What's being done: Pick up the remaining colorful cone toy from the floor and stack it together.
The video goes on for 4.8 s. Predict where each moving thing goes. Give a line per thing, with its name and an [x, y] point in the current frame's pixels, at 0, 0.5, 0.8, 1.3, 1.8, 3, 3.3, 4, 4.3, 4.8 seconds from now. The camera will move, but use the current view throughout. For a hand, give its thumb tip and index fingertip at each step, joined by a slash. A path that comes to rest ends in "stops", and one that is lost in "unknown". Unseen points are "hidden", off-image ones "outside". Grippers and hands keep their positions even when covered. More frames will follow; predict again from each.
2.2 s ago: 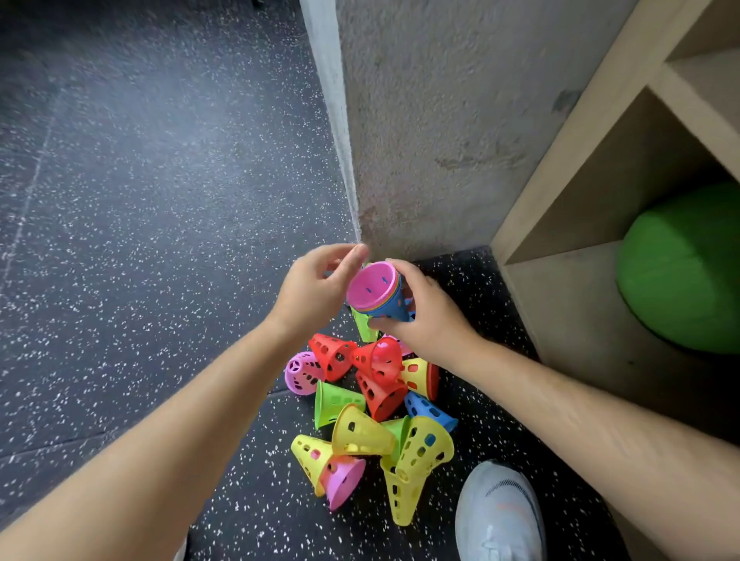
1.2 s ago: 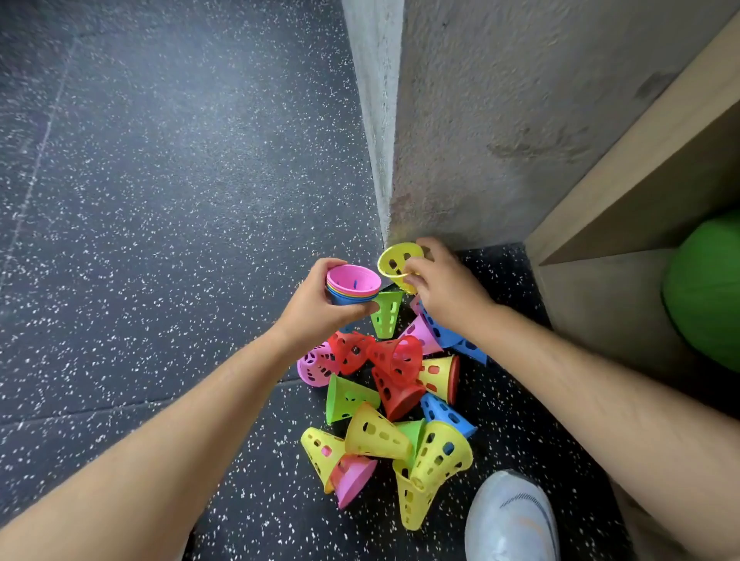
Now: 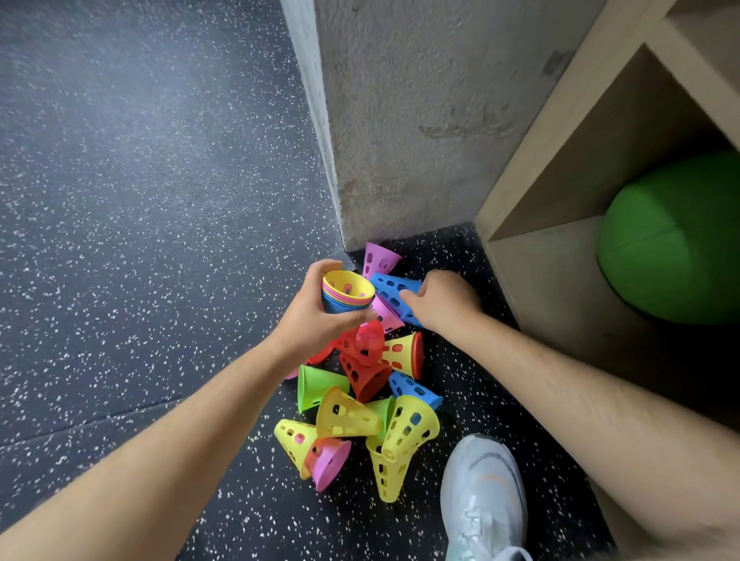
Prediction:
blue-tipped stack of cones: [346, 297] [341, 294] [337, 285] [334, 282] [337, 282] [283, 304] [285, 296] [334, 286] [326, 293] [333, 282]
blue cone: [397, 295] [388, 267] [379, 247] [337, 270] [339, 271] hidden hidden hidden hidden hidden
pink cone: [378, 260] [378, 260] [380, 264] [382, 268] [383, 259] [284, 290] [285, 282] hidden hidden hidden
green cone: hidden hidden hidden hidden hidden [329, 303] [327, 280] [340, 274] [332, 280] [338, 271]
pink cone: [386, 315] [386, 315] [386, 315] [386, 315] [386, 315] [386, 315] [386, 315] [386, 315] [366, 311] [386, 241]
left hand: [374, 316]/[345, 266] [369, 308]/[340, 263] [364, 301]/[335, 258] [358, 298]/[334, 262] [360, 298]/[336, 263] [313, 315]/[284, 284] [313, 309]/[285, 278] [357, 308]/[333, 270] [350, 313]/[324, 277] [352, 304]/[329, 266]
right hand: [405, 290]/[427, 295] [410, 268]/[414, 272] [411, 246]/[405, 241] [388, 260]/[385, 247] [398, 255]/[398, 259] [333, 296]/[322, 277] [340, 275]/[338, 274] [365, 284]/[361, 272] [374, 304]/[377, 298] [407, 243]/[404, 240]

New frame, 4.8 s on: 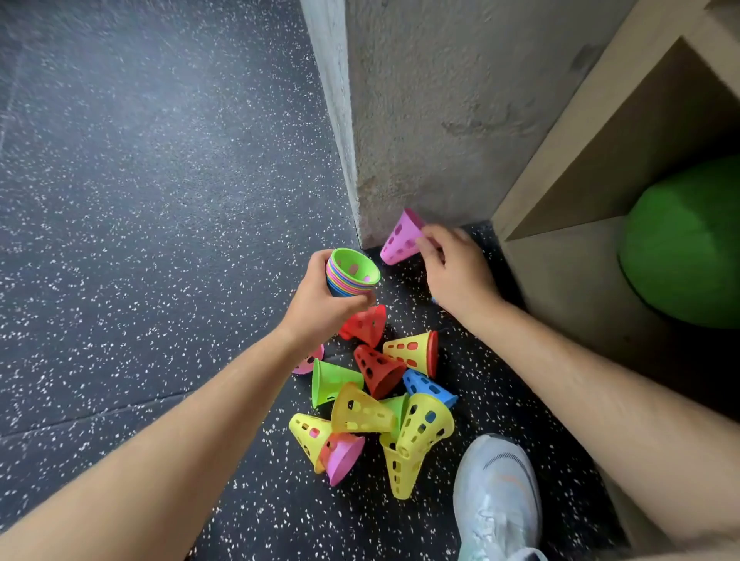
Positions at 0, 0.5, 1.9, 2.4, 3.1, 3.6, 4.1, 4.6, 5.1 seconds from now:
blue-tipped stack of cones: [349, 279] [395, 274] [371, 287] [316, 310] [305, 323] [287, 334] [280, 335] [265, 330] [248, 346]
pink cone: [404, 238] [407, 261] hidden hidden hidden hidden hidden hidden hidden
blue cone: hidden hidden [385, 278] [318, 304] [304, 321] hidden hidden hidden hidden
red cone: [368, 324] [368, 324] [368, 324] [363, 325] [332, 266] [293, 319] [287, 318] hidden hidden
red cone: [330, 340] [330, 340] [330, 340] [330, 340] [330, 340] [330, 340] [322, 328] [267, 301] [245, 334]
pink cone: [309, 361] [309, 361] [309, 361] [309, 361] [309, 361] [309, 361] [309, 361] [309, 361] [286, 359]
left hand: [368, 300]/[345, 263] [419, 299]/[393, 260] [400, 312]/[368, 271] [345, 332]/[311, 299] [337, 345]/[302, 309] [312, 361]/[282, 326] [305, 362]/[276, 327] [292, 351]/[258, 315] [277, 367]/[241, 338]
right hand: [424, 241]/[421, 238] [429, 272]/[416, 256] [403, 275]/[394, 271] [356, 319]/[380, 329] [355, 266]/[351, 262] [332, 300]/[333, 301] [329, 318]/[331, 320] [305, 285]/[289, 270] [283, 337]/[277, 324]

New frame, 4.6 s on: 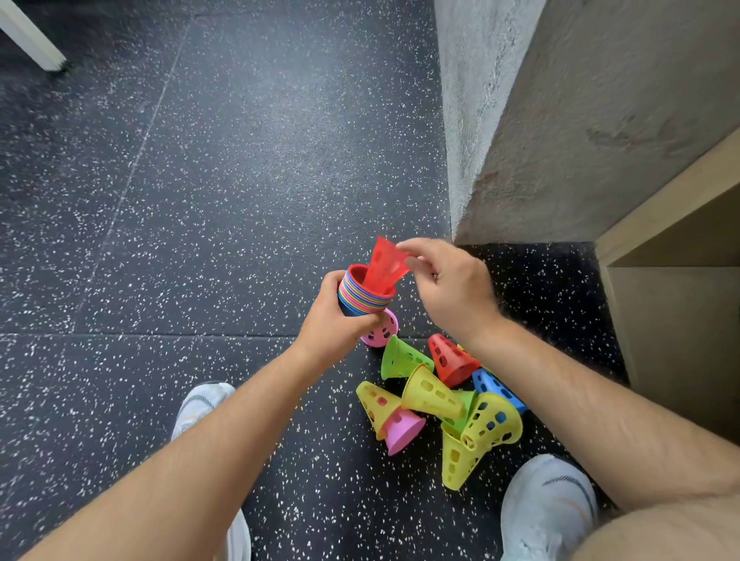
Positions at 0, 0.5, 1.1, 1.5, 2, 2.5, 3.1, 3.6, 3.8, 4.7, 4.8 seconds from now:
blue-tipped stack of cones: [363, 295] [342, 307] [335, 308] [371, 289] [431, 297] [465, 320] [458, 315] [422, 325] [417, 335] [438, 375] [439, 386]
red cone: [386, 265] [348, 294] [341, 295] [379, 278] hidden hidden hidden hidden hidden hidden hidden
pink cone: [380, 329] [376, 326] [381, 303] [440, 248] [450, 287] [482, 311] [472, 308] hidden hidden hidden hidden
nested yellow and red cones: [488, 356] [488, 356] [488, 356] [488, 356] [488, 356] [494, 353] [494, 284] [428, 309] [422, 318] hidden hidden
red cone: [451, 360] [451, 360] [451, 360] [451, 360] [451, 360] [451, 360] [451, 360] [445, 360] [443, 357] [439, 339] [440, 347]
left hand: [384, 320]/[359, 280] [364, 331]/[337, 299] [354, 333]/[330, 301] [388, 317]/[366, 282] [449, 329]/[427, 284] [480, 355]/[462, 304] [474, 350]/[456, 297] [442, 360]/[416, 312] [434, 370]/[409, 322] [458, 416]/[429, 358] [458, 427]/[430, 368]
right hand: [414, 261]/[402, 244] [376, 305]/[372, 293] [384, 310]/[397, 290] [431, 269]/[443, 229] [455, 311]/[464, 269] [504, 348]/[535, 371] [538, 293]/[531, 276] [464, 357]/[464, 353] [466, 364]/[456, 358] [497, 351]/[486, 342] [507, 376]/[497, 372]

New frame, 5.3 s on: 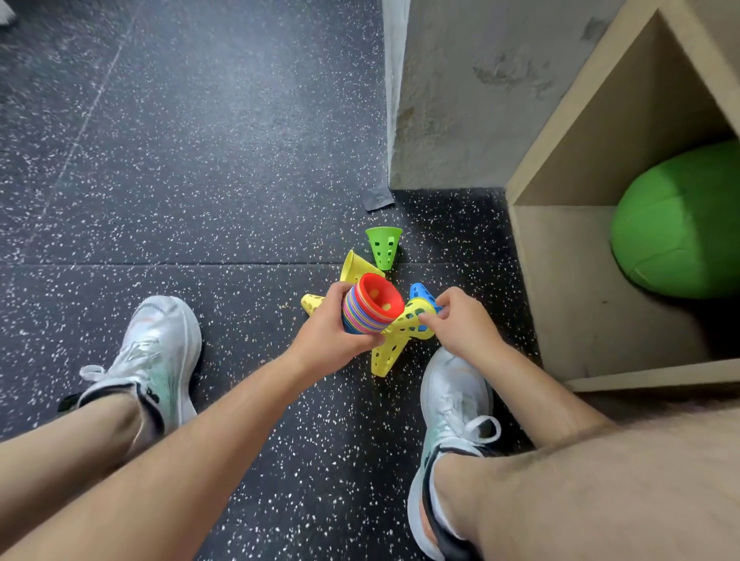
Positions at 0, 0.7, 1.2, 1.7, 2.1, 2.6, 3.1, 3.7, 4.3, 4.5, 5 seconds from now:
blue-tipped stack of cones: [369, 307] [368, 306] [393, 303] [393, 307] [388, 308] [384, 295] [383, 284] [373, 261] [339, 253] [327, 259] [305, 267]
yellow cone: [414, 318] [414, 269] [403, 290] [403, 295] [398, 296] hidden hidden hidden hidden hidden hidden
blue cone: [423, 296] [423, 296] [442, 307] [425, 313] [425, 311] [408, 264] [390, 269] [382, 251] hidden hidden hidden
green cone: [384, 245] [384, 245] [384, 245] [384, 245] [384, 245] [384, 245] [435, 256] [419, 221] [346, 218] [330, 226] [298, 236]
yellow cone: [360, 268] [360, 268] [360, 268] [360, 268] [360, 268] [360, 268] [360, 268] [360, 268] [360, 268] [360, 268] [345, 242]
left hand: [385, 340]/[362, 293] [382, 339]/[362, 297] [410, 338]/[386, 292] [408, 342]/[387, 295] [402, 343]/[381, 297] [400, 328]/[376, 285] [401, 316]/[374, 281] [390, 291]/[365, 258] [357, 283]/[331, 254] [342, 290]/[317, 260] [323, 296]/[297, 268]
right hand: [420, 312]/[436, 306] [443, 265]/[439, 261] [457, 302]/[464, 293] [451, 309]/[442, 311] [443, 307]/[442, 293] [442, 261]/[435, 253] [442, 264]/[443, 255] [434, 245]/[427, 244] [376, 241]/[365, 225] [373, 257]/[360, 249] [363, 261]/[360, 262]

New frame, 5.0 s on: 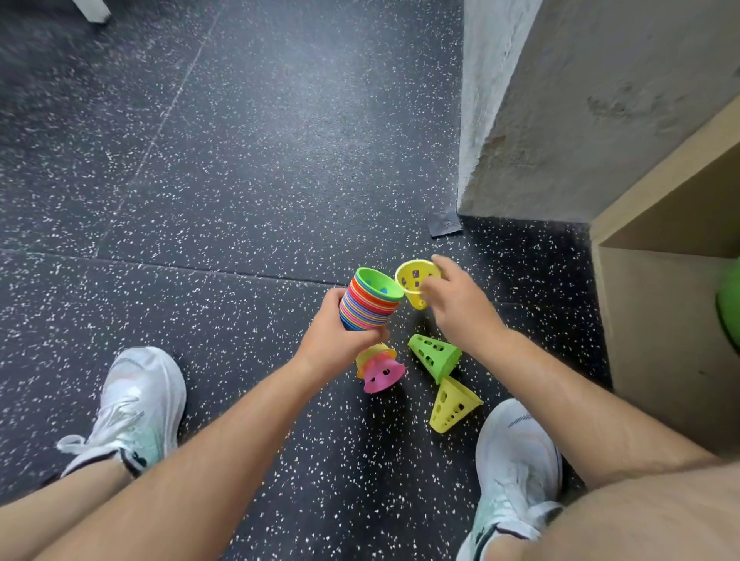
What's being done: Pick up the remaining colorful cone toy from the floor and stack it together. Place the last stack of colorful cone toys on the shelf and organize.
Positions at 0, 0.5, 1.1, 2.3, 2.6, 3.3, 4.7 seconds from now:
blue-tipped stack of cones: [369, 301] [359, 309] [333, 354] [366, 337] [389, 351] [391, 363] [402, 370]
yellow cone: [417, 281] [369, 285] [341, 341] hidden hidden hidden hidden
nested yellow, orange and pink cones: [378, 367] [378, 367] [375, 375] [374, 322] [401, 337] [405, 348] hidden
green cone: [435, 355] [435, 355] [435, 355] [435, 355] [435, 355] [430, 304] hidden
yellow cone: [452, 403] [452, 403] [452, 403] [452, 403] [452, 403] [452, 403] [415, 347]
left hand: [385, 334]/[360, 300] [375, 342]/[347, 307] [355, 390]/[326, 356] [384, 375]/[356, 341] [402, 393]/[376, 354] [405, 404]/[378, 364] [417, 411]/[390, 370]
right hand: [428, 297]/[425, 297] [389, 287]/[384, 281] [391, 374]/[374, 341] [400, 334]/[393, 326] [458, 333]/[467, 355] [464, 320]/[458, 309] [429, 381]/[414, 348]

